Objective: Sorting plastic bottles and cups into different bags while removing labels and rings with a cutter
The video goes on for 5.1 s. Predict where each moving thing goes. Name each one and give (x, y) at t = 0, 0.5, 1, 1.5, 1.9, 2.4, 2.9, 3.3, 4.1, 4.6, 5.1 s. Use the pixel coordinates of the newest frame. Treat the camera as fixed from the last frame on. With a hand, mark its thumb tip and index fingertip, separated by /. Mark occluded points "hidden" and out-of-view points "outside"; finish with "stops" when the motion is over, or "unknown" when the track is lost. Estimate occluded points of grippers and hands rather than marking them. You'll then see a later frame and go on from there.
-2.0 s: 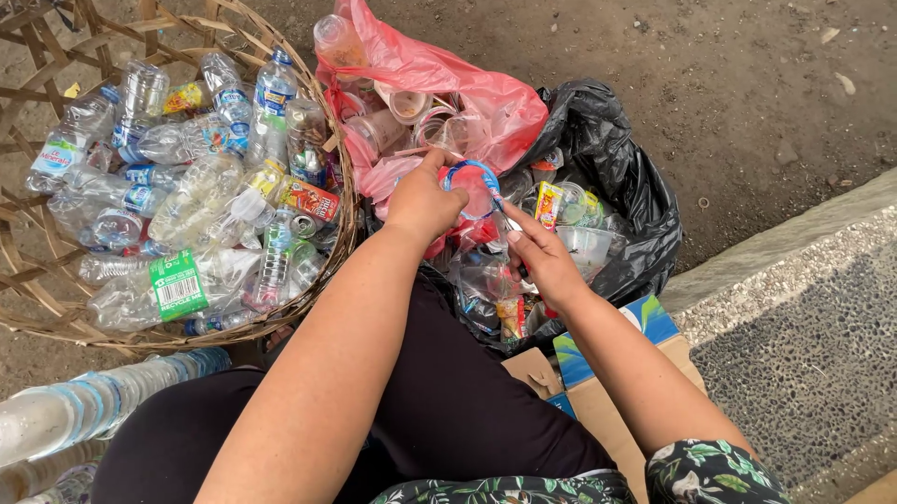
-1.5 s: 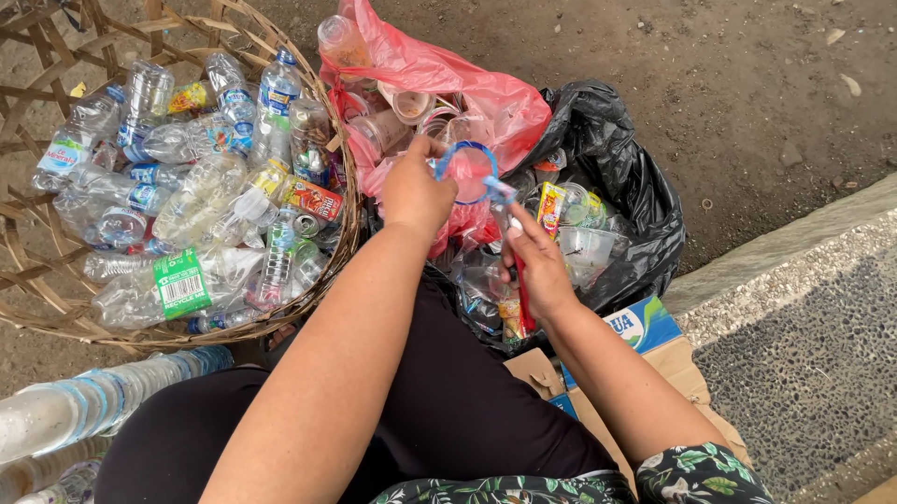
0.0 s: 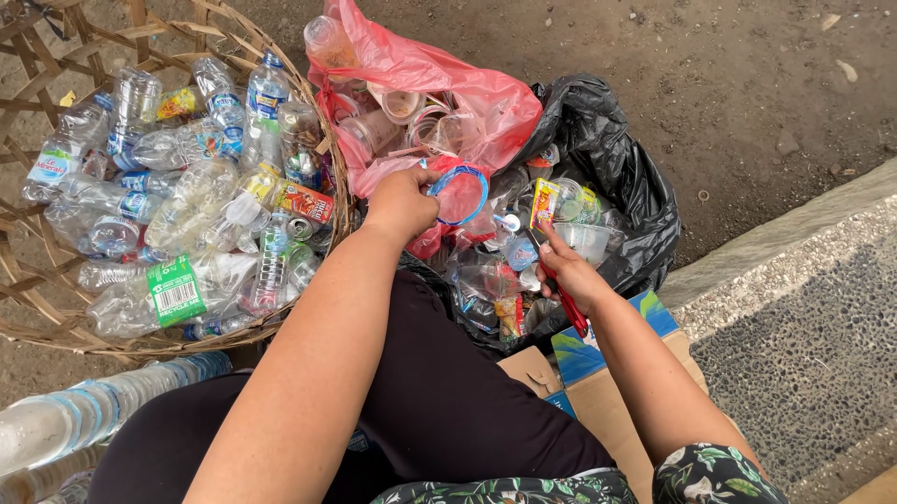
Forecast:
red utility cutter: (561, 290) (540, 266) (560, 256) (555, 243) (564, 229) (508, 217) (505, 218) (504, 227) (504, 234) hidden hidden
clear plastic cup with blue rim: (462, 204) (496, 220) (513, 215) (523, 218) (457, 149) outside outside outside outside outside outside
left hand: (425, 206)/(438, 182) (445, 210)/(453, 186) (457, 206)/(439, 179) (501, 247)/(525, 190) (472, 183)/(447, 149) outside outside outside (102, 503)/outside outside outside
right hand: (544, 245)/(540, 223) (518, 241)/(513, 215) (538, 224)/(541, 215) (509, 234)/(530, 205) (534, 209)/(540, 186) (485, 184)/(479, 171) (481, 167)/(465, 164) (471, 184)/(459, 181) (467, 195)/(462, 201) (461, 199)/(452, 196) (470, 203)/(459, 192)

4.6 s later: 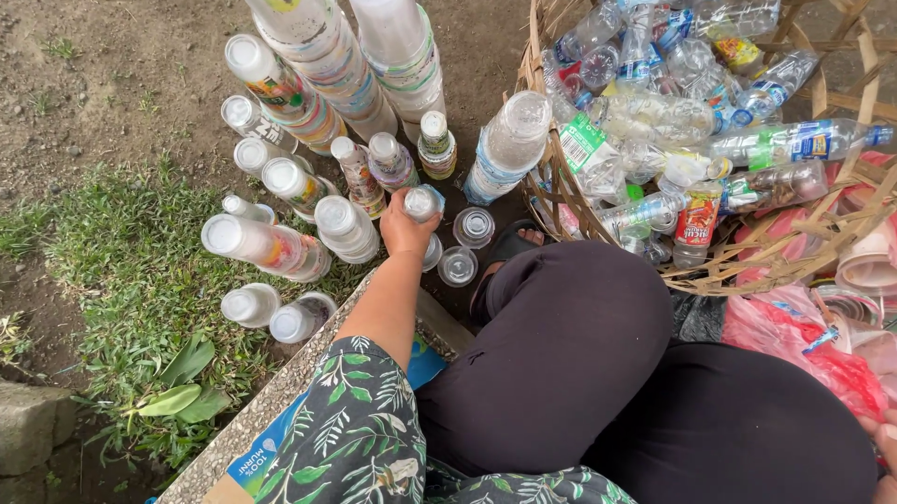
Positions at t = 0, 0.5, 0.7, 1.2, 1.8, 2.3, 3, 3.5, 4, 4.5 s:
red utility cutter: hidden hidden hidden (863, 503) (888, 500) outside outside outside outside outside
left hand: (439, 219)/(410, 193) (441, 219)/(396, 190) (431, 214)/(417, 180) (435, 212)/(419, 182) (433, 220)/(408, 186) (554, 196)/(557, 189) outside outside outside outside
right hand: (885, 414)/(873, 396) (884, 427)/(886, 405) (893, 436)/(895, 416) (896, 438)/outside outside (837, 503)/outside outside outside outside outside

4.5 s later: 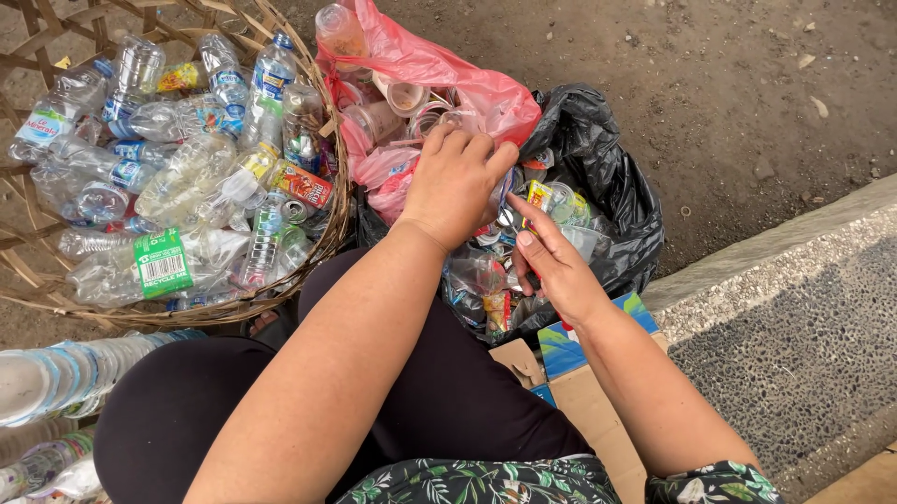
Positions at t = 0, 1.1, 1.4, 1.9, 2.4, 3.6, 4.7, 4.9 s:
clear plastic cup with blue printed lid: (496, 189) (498, 192) (502, 195) (507, 196) (508, 198) (524, 172) (504, 178) (509, 176)
left hand: (486, 193)/(503, 153) (494, 218)/(497, 162) (507, 233)/(498, 170) (501, 219)/(507, 163) (503, 222)/(505, 166) (535, 209)/(526, 152) (495, 185)/(487, 158) (504, 189)/(472, 167)
right hand: (526, 233)/(515, 196) (536, 239)/(522, 204) (538, 236)/(524, 199) (539, 239)/(527, 199) (536, 234)/(525, 196) (544, 208)/(539, 177) (538, 222)/(529, 196) (540, 222)/(533, 197)

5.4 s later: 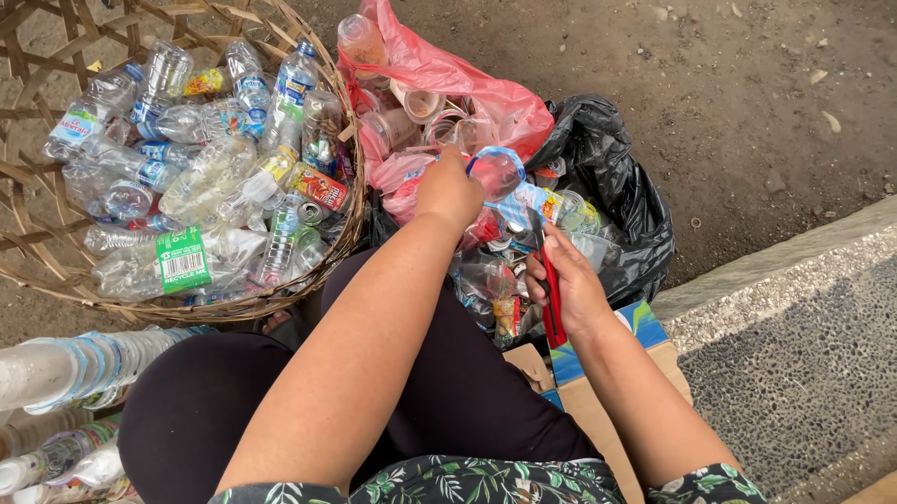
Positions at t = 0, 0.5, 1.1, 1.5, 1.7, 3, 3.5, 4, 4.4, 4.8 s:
red utility cutter: (548, 280) (541, 283) (544, 280) (563, 302) (600, 318) (565, 260) (550, 259) (547, 259) (544, 236) (396, 157)
clear plastic cup with blue printed lid: (493, 175) (512, 184) (503, 195) (493, 208) (489, 202) (528, 214) (521, 211) (517, 213) (502, 197) (316, 160)
left hand: (475, 183)/(465, 173) (494, 184)/(481, 184) (483, 199)/(478, 186) (467, 191)/(471, 182) (462, 192)/(463, 179) (496, 192)/(488, 193) (503, 194)/(500, 198) (503, 199)/(504, 201) (470, 178)/(474, 183) (323, 209)/(295, 126)
right hand: (552, 241)/(541, 218) (542, 247)/(540, 216) (542, 250)/(532, 227) (564, 258)/(556, 236) (586, 264)/(577, 252) (544, 229)/(555, 211) (543, 218)/(536, 215) (539, 222)/(534, 214) (525, 195)/(525, 187) (336, 155)/(337, 112)

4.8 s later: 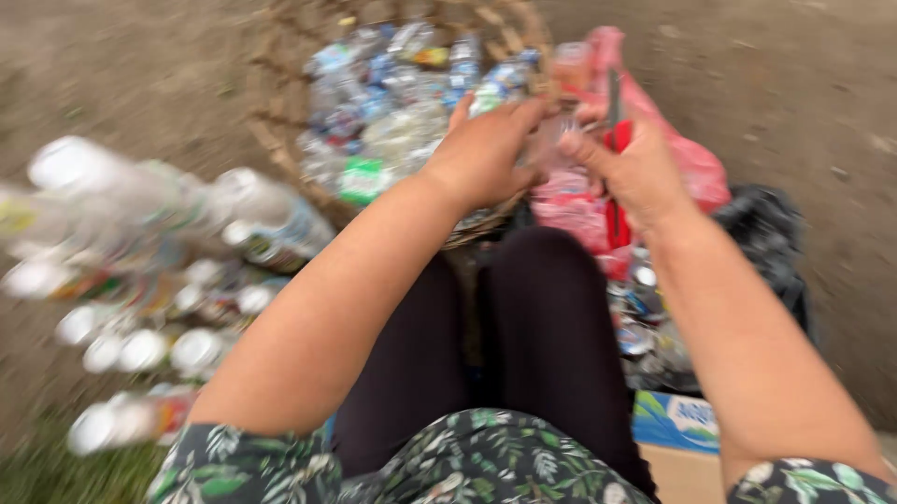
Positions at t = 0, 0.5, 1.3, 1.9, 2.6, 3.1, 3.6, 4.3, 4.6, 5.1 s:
red utility cutter: (617, 161) (524, 178) (499, 184) (504, 185) (680, 180) (737, 351) (657, 344) (696, 308) (716, 313) (689, 287)
clear plastic cup with blue printed lid: (549, 140) (174, 285) (228, 325) (239, 325) (266, 322) hidden hidden hidden hidden hidden
yellow wrapper with silver back: (708, 271) (708, 271) (708, 271) (708, 271) (708, 271) (708, 271) (708, 271) (734, 280) (737, 275) (746, 270)
left hand: (533, 182)/(548, 108) (193, 285)/(109, 256) (258, 329)/(193, 323) (267, 328)/(226, 323) (299, 326)/(238, 325) unknown
right hand: (572, 140)/(582, 109) (503, 132)/(496, 129) (476, 148)/(473, 147) (485, 148)/(480, 149) (668, 142)/(660, 136) (734, 295)/(726, 300) (640, 321)/(641, 319) (674, 303)/(693, 303) (703, 299)/(718, 302) (666, 288)/(685, 282)

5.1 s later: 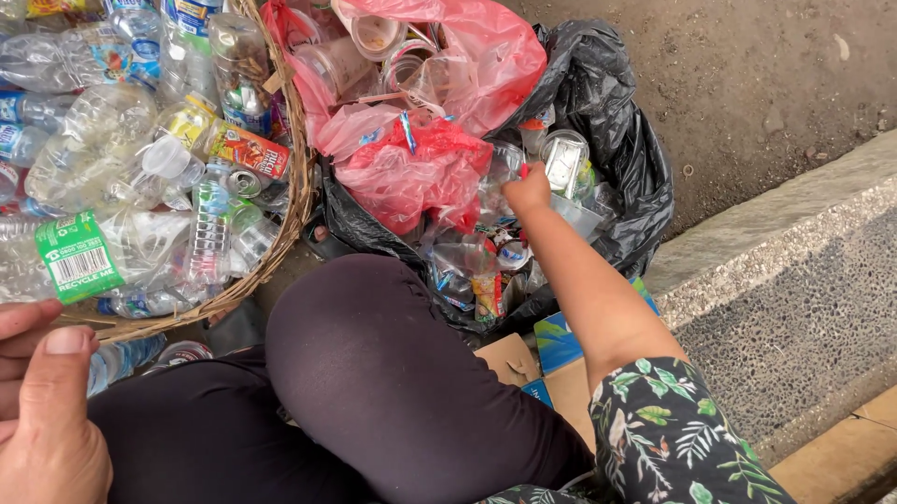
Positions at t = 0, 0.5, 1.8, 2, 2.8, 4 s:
red utility cutter: (524, 176) (471, 213) (507, 260) (486, 270) (477, 269) (493, 272)
small crumpled red plastic bag: (415, 171) (412, 174) (411, 169) (420, 163) (454, 171) (458, 208)
left hand: (67, 341)/(39, 313) (79, 340)/(56, 315) (506, 204)/(506, 181) (471, 219)/(465, 195) (447, 178)/(431, 159) (427, 138)/(410, 120)
right hand: (505, 186)/(520, 172) (446, 203)/(453, 193) (501, 277)/(498, 259) (482, 293)/(476, 273) (465, 271)/(468, 255) (485, 282)/(476, 273)

